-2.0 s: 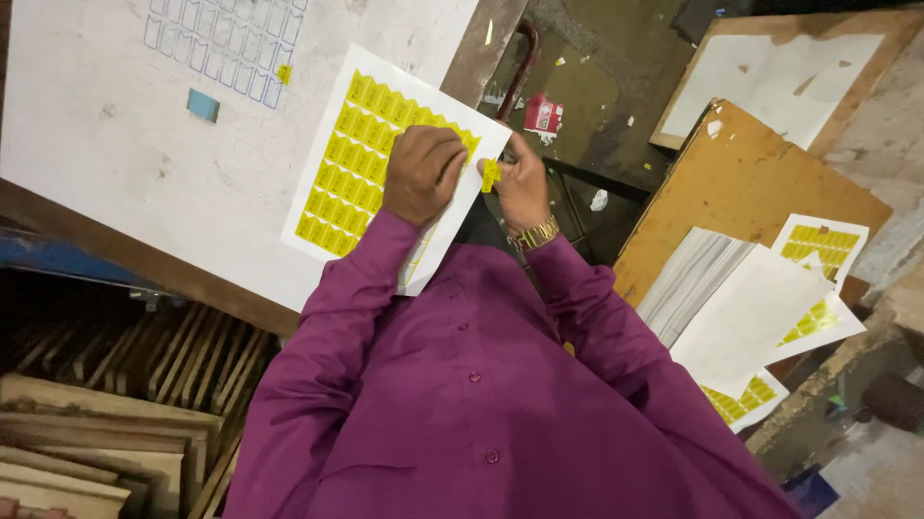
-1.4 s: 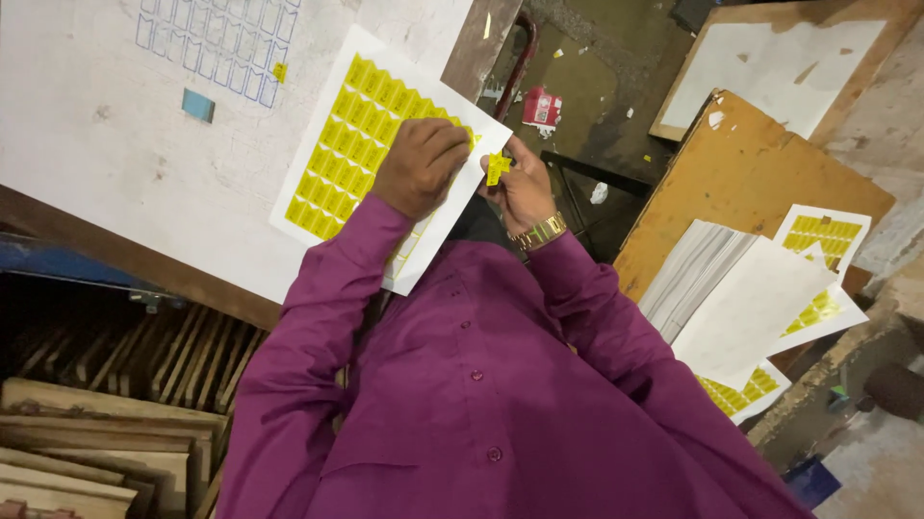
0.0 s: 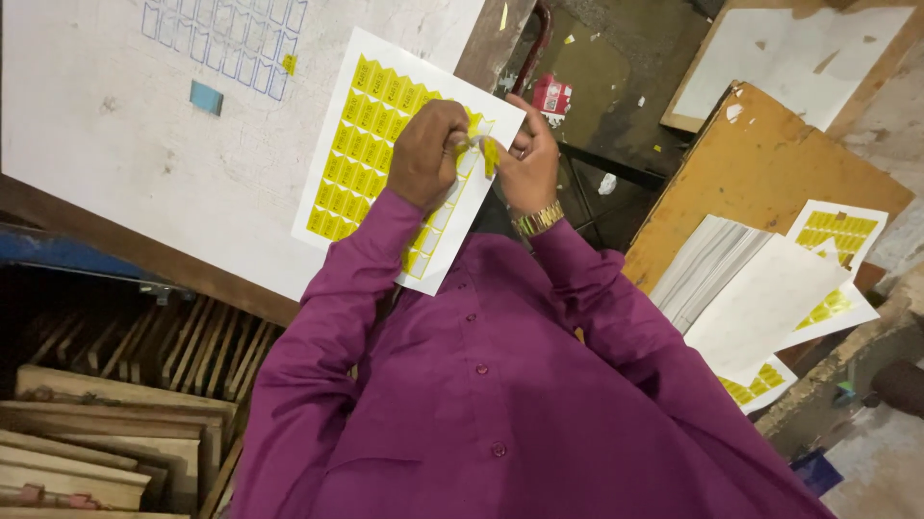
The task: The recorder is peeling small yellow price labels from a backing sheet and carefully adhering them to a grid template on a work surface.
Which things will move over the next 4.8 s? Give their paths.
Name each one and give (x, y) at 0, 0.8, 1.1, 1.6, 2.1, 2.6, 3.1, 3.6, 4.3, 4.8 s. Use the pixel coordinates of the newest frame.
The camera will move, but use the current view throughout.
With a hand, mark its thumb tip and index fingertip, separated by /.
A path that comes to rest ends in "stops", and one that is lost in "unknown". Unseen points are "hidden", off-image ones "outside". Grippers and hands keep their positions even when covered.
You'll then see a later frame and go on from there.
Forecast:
white sheet of yellow price labels: (403, 159) (354, 158) stops
clump of yellow labels: (489, 156) (498, 210) (481, 214) (483, 207) (486, 200) (432, 123) (404, 80) (387, 49) (390, 54) (375, 61)
small yellow price label: (471, 130) (483, 183) (474, 187) (455, 193) (453, 188) (391, 97) (367, 68) (344, 40) (343, 35) (343, 31)
left hand: (459, 132)/(458, 126) (452, 193)/(445, 183) (455, 196)/(451, 192) (443, 190)/(453, 188) (426, 195)/(438, 177) (371, 127)/(379, 102) (333, 74)/(335, 50) (313, 60)/(325, 34) (317, 48)/(313, 17) (312, 56)/(320, 30)
right hand: (485, 141)/(508, 99) (484, 188)/(491, 148) (472, 195)/(480, 150) (472, 215)/(494, 187) (468, 180)/(465, 173) (408, 102)/(396, 87) (385, 57)/(379, 54) (362, 31)/(361, 26) (364, 30)/(370, 39) (357, 39)/(348, 9)

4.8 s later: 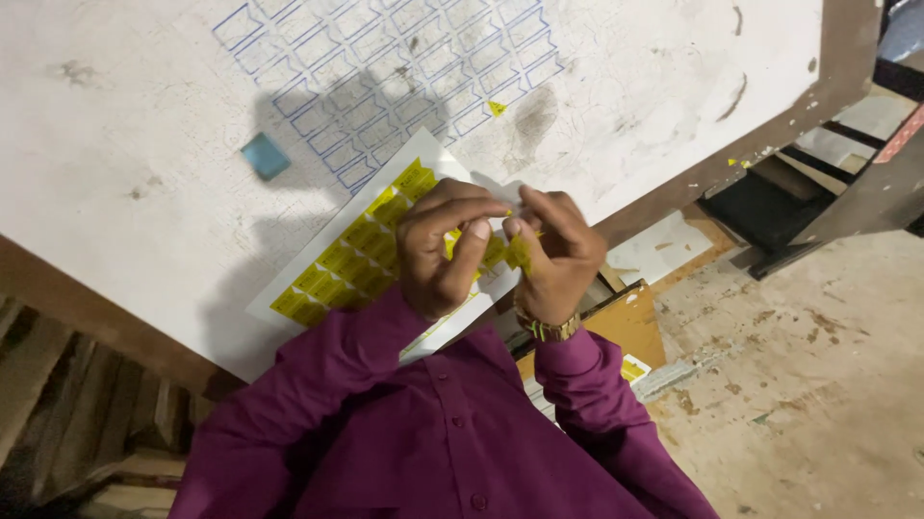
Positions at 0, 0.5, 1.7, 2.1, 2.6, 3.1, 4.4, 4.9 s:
clump of yellow labels: (520, 252) hidden (542, 248) (554, 133) (546, 112) (540, 113) (582, 265) (536, 374)
small yellow price label: (510, 212) (486, 237) (515, 212) (517, 179) (519, 139) (521, 99) hidden (519, 347)
left hand: (480, 226)/(499, 207) (455, 221)/(475, 219) (498, 218)/(494, 208) (491, 169)/(490, 142) (485, 157)/(509, 109) (487, 159)/(508, 107) (483, 158)/(514, 103) (507, 364)/(502, 350)
right hand: (512, 219)/(521, 191) (497, 240)/(502, 229) (529, 211)/(523, 211) (561, 102)/(559, 94) (544, 83)/(541, 82) (538, 88)/(541, 86) (577, 233)/(586, 200) (537, 359)/(570, 306)

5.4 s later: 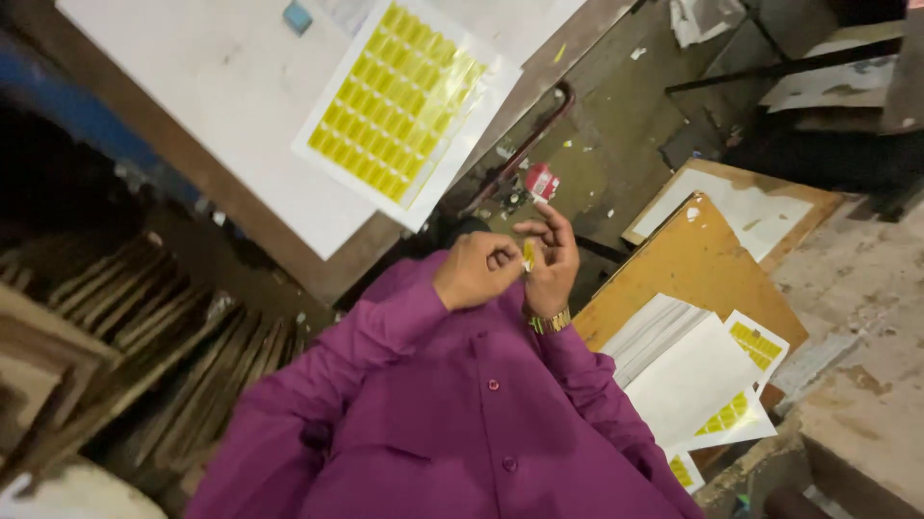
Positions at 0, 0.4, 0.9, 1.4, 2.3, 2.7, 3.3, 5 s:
white sheet of yellow price labels: (401, 104) (399, 109) (406, 88) (415, 174) (476, 145) (491, 145) (490, 143) (456, 95)
clump of yellow labels: (528, 255) (502, 272) (438, 170) (454, 296) (539, 318) hidden hidden (471, 191)
left hand: (520, 262)/(515, 260) (376, 186)/(325, 145) (379, 225)/(362, 194) (317, 192)/(339, 182) (373, 151)/(394, 147) (370, 146)/(385, 125) (358, 147)/(375, 125) unknown
right hand: (527, 238)/(543, 205) (497, 262)/(499, 236) (429, 167)/(442, 154) (439, 277)/(447, 246) (512, 284)/(539, 236) (504, 302)/(510, 265) (497, 291)/(514, 249) (465, 178)/(472, 171)

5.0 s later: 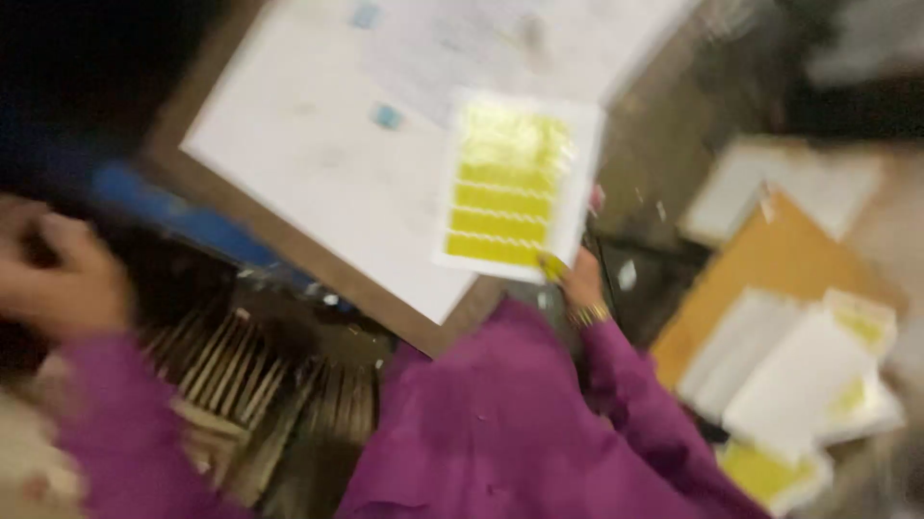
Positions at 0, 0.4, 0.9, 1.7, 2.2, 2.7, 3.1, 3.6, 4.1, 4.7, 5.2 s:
white sheet of yellow price labels: (513, 185) (514, 197) (499, 198) (497, 201) (501, 215) stops
clump of yellow labels: (552, 267) (563, 305) (548, 305) (552, 311) (551, 300) (553, 300) (554, 295) (553, 297) (545, 286) (560, 289) (548, 325)
small yellow price label: hidden hidden hidden (534, 256) hidden hidden hidden (528, 271) (523, 273) (504, 292) (526, 309)
right hand: (543, 258)/(546, 246) (557, 291)/(556, 275) (544, 292)/(550, 270) (544, 296)/(544, 278) (547, 284)/(551, 264) (543, 286)/(547, 265) (545, 284)/(547, 266) (544, 284)/(547, 269) (540, 272)/(539, 263) (561, 274)/(574, 259) (540, 308)/(537, 307)

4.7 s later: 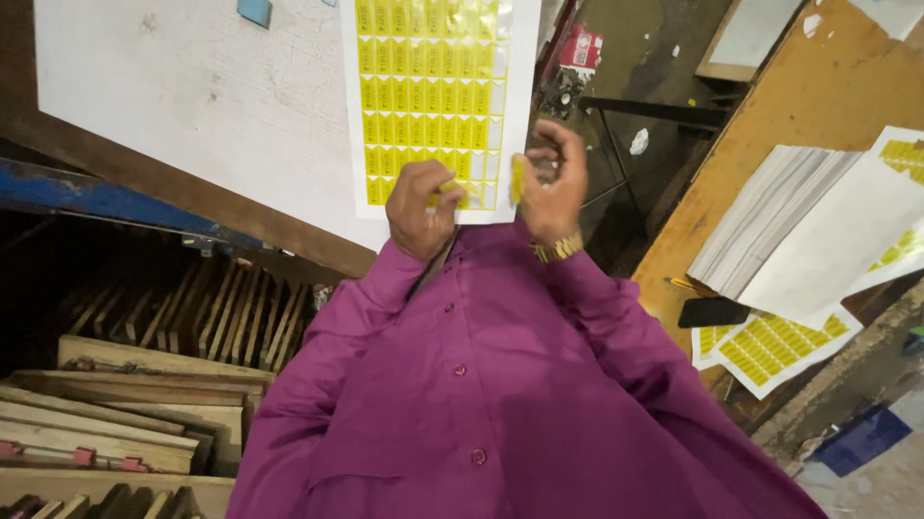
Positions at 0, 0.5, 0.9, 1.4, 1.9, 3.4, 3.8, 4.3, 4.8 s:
clump of yellow labels: (517, 177) (504, 227) hidden hidden hidden hidden outside (484, 157) (498, 169)
small yellow price label: (449, 193) (478, 209) (469, 224) (443, 202) (399, 129) outside outside hidden hidden
left hand: (462, 182)/(448, 172) (469, 213)/(447, 190) (462, 224)/(458, 219) (418, 202)/(426, 196) (368, 149)/(343, 117) outside outside (418, 115)/(410, 99) (505, 219)/(490, 186)
right hand: (515, 158)/(530, 134) (490, 208)/(488, 207) (474, 222)/(475, 215) (456, 200)/(462, 139) (408, 123)/(427, 18) outside outside (456, 142)/(430, 114) (514, 191)/(530, 138)

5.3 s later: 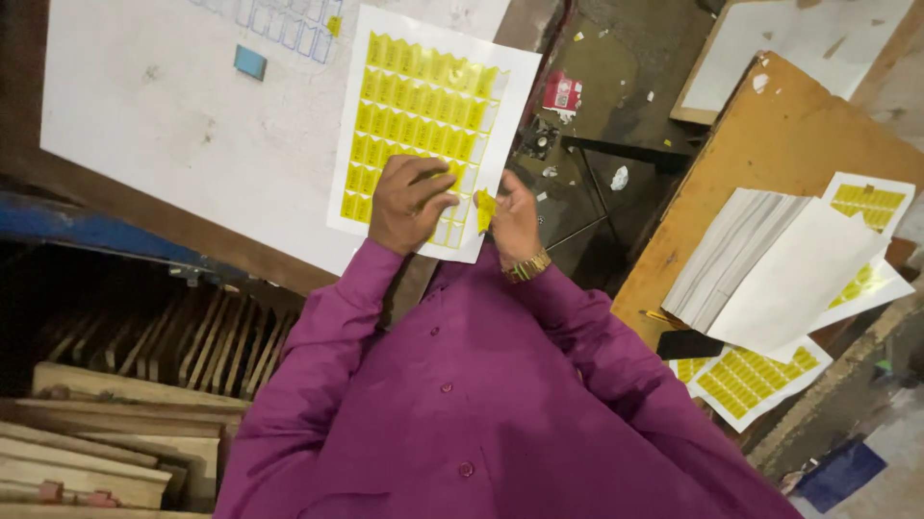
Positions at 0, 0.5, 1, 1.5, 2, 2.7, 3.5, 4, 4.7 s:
clump of yellow labels: (485, 209) (485, 208) (483, 188) (488, 190) (523, 212) hidden hidden outside outside
small yellow price label: (458, 176) (448, 172) (458, 180) (459, 186) (466, 211) (446, 220) (407, 203) (372, 83) outside
left hand: (452, 196)/(448, 176) (433, 170)/(429, 164) (455, 189)/(449, 184) (454, 195)/(447, 188) (447, 220)/(443, 213) (429, 229)/(425, 219) (362, 209)/(370, 197) (319, 7)/outside outside
right hand: (477, 193)/(481, 171) (478, 191)/(485, 167) (479, 169)/(486, 157) (481, 171)/(484, 157) (513, 188)/(517, 176) (449, 227)/(450, 202) (390, 199)/(391, 188) outside outside

